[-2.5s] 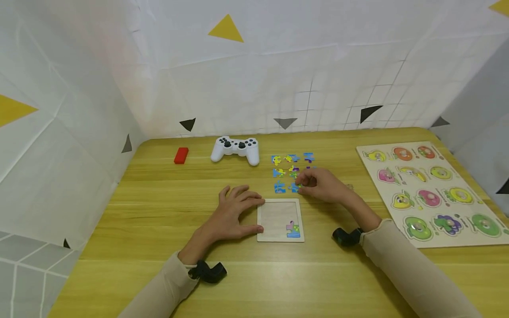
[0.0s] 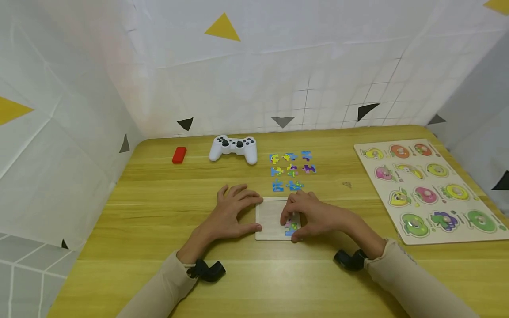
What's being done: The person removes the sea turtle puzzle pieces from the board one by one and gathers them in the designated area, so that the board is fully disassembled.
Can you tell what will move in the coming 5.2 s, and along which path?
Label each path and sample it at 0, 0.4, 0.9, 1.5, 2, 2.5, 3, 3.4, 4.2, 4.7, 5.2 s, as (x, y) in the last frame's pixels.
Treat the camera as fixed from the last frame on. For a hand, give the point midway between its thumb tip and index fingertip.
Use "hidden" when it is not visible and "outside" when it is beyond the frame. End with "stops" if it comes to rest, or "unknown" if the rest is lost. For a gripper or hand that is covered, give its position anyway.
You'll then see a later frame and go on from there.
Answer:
pink, green and blue corner puzzle piece: (292, 228) (291, 228) (292, 228) (290, 229) (292, 229) (301, 212) (315, 188) (313, 187) stops
right hand: (293, 234) (294, 234) (292, 233) (292, 235) (293, 230) (305, 212) (316, 186) (315, 190) (315, 185) stops

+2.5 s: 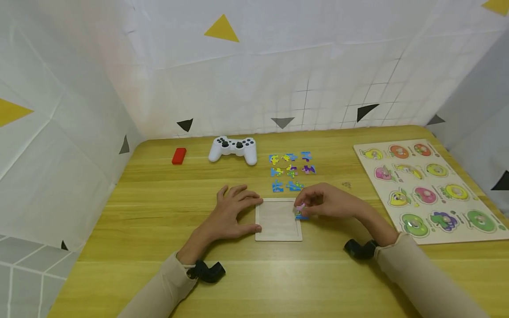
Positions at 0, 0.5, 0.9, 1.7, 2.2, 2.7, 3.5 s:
pink, green and blue corner puzzle piece: (301, 213) (315, 189) (313, 188) stops
right hand: (305, 212) (315, 187) (315, 190) (315, 185) stops

